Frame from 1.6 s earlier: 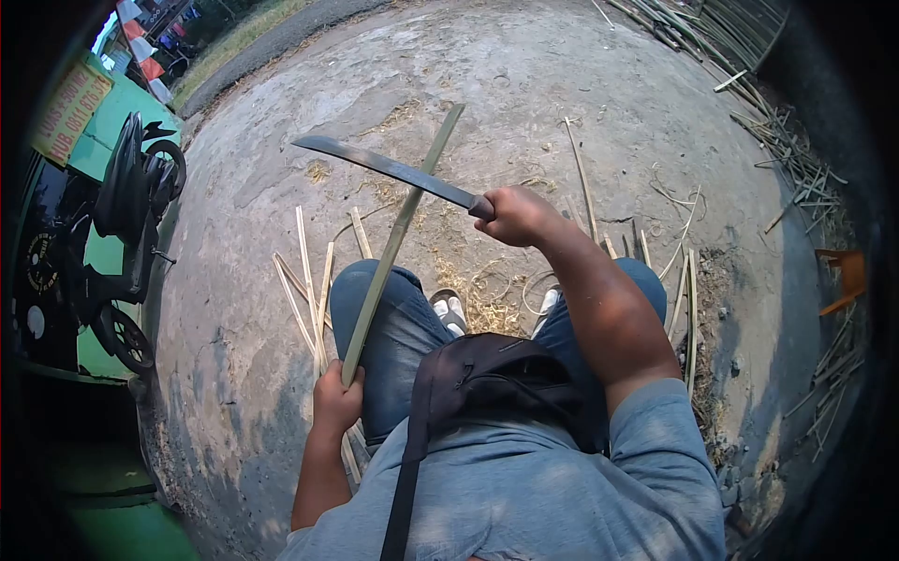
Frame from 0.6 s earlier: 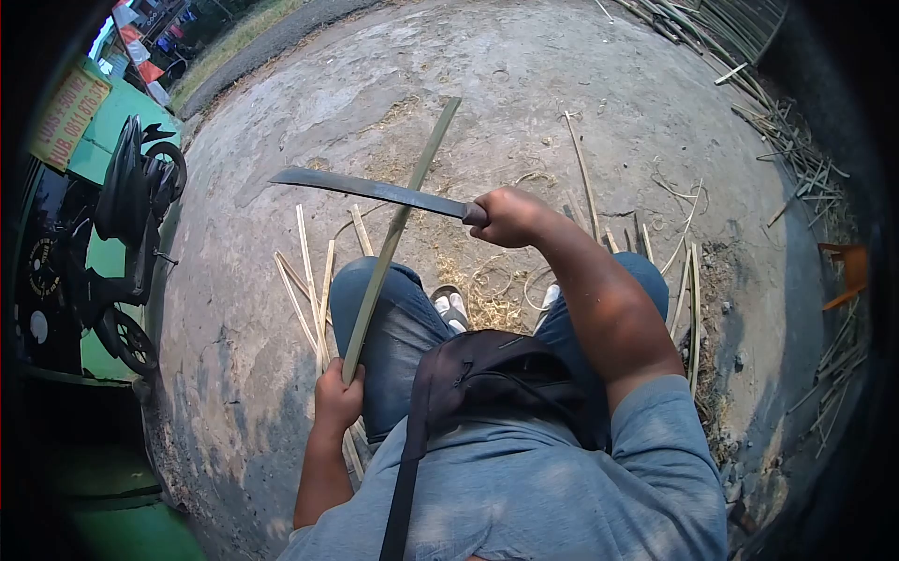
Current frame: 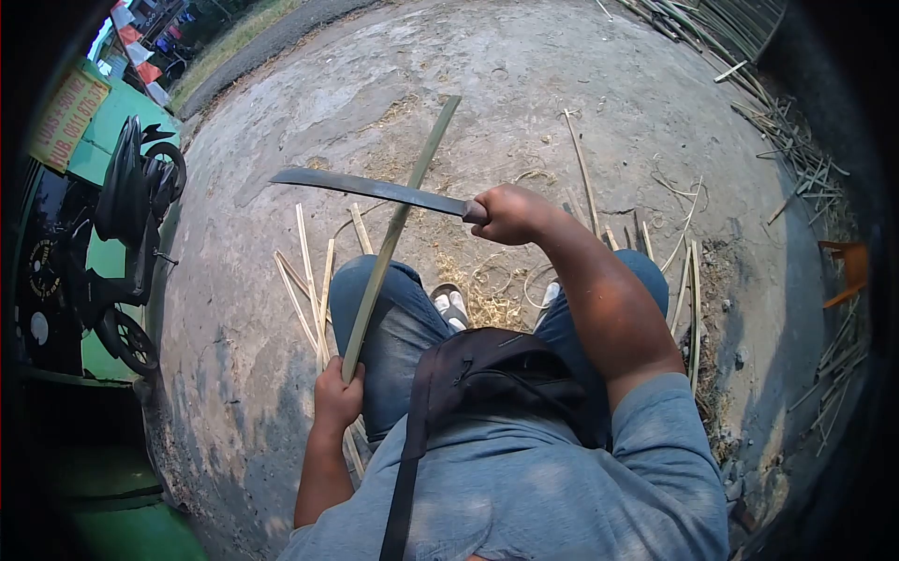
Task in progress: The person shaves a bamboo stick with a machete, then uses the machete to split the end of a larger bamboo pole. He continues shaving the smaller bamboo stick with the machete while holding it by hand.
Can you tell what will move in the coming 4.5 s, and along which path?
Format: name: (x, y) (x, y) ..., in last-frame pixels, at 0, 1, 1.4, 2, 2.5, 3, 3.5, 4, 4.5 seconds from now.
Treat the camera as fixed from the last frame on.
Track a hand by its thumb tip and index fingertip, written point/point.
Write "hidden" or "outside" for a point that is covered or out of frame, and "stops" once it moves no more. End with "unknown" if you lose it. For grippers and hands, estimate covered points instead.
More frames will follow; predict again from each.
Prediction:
machete with long steel blade: (379, 189) (371, 215) (376, 202) (396, 166) (379, 185) (351, 214) (368, 174) (369, 180) (350, 259)
right hand: (477, 233)/(480, 224) (471, 239)/(472, 226) (474, 231)/(480, 220) (482, 215)/(482, 207) (474, 219)/(482, 214) (455, 234)/(459, 211) (453, 211)/(479, 199) (465, 203)/(485, 199) (449, 236)/(462, 233)

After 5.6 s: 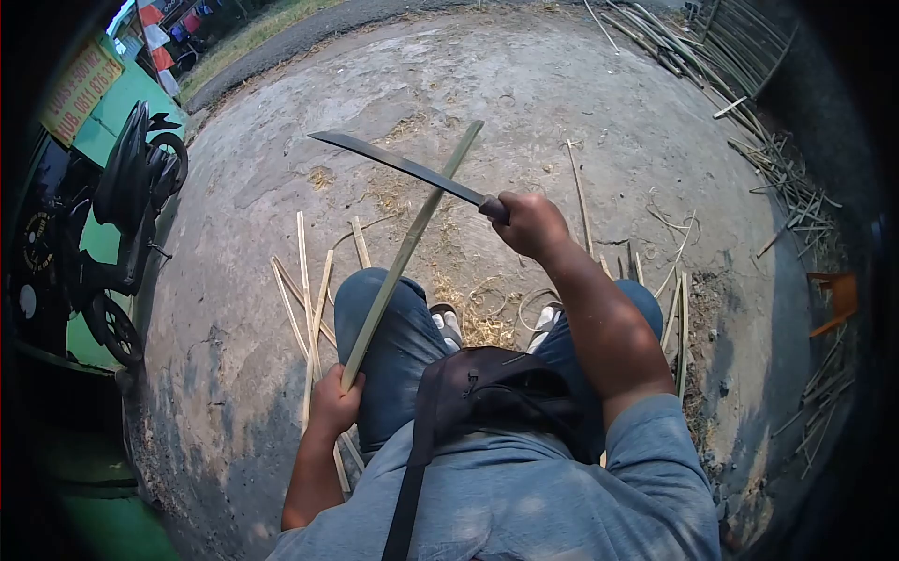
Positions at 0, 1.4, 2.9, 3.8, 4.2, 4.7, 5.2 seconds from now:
machete with long steel blade: (412, 168) (444, 140) (424, 158) (409, 172) (367, 270) (393, 198) (415, 173)
right hand: (493, 217)/(500, 213) (512, 205)/(516, 202) (505, 218)/(500, 213) (496, 226)/(492, 221) (468, 256)/(470, 251) (490, 243)/(486, 238) (504, 226)/(498, 219)

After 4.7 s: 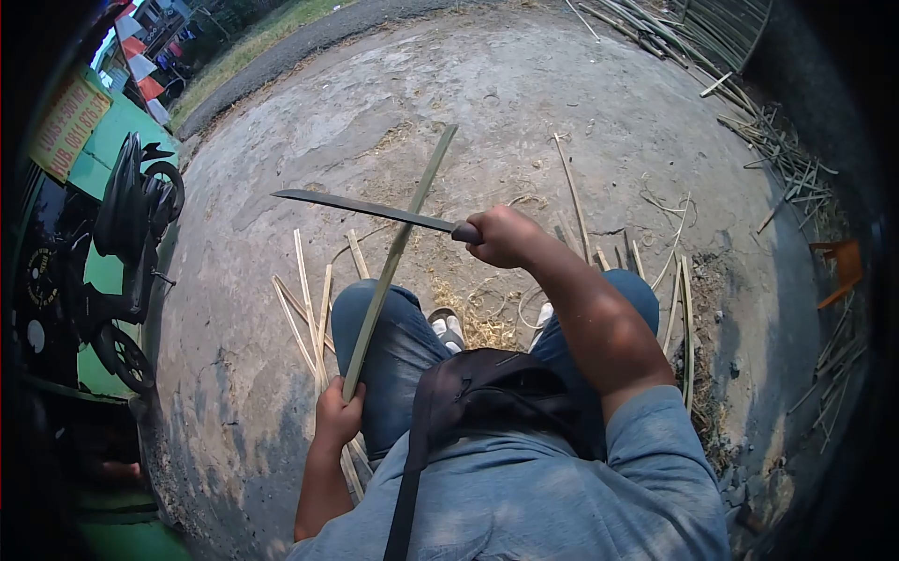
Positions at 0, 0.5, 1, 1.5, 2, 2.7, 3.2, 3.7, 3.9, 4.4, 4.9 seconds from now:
machete with long steel blade: (377, 210) (396, 183) (360, 262) (393, 180) (381, 208) (360, 262) (369, 233) (399, 176) (394, 181) (374, 217) (372, 221)
right hand: (475, 246)/(472, 240) (489, 227)/(483, 220) (468, 256)/(465, 251) (485, 229)/(481, 222) (481, 232)/(479, 227) (464, 252)/(464, 246) (471, 252)/(471, 248) (490, 219)/(486, 216) (483, 229)/(479, 224) (477, 232)/(476, 228) (476, 245)/(470, 242)

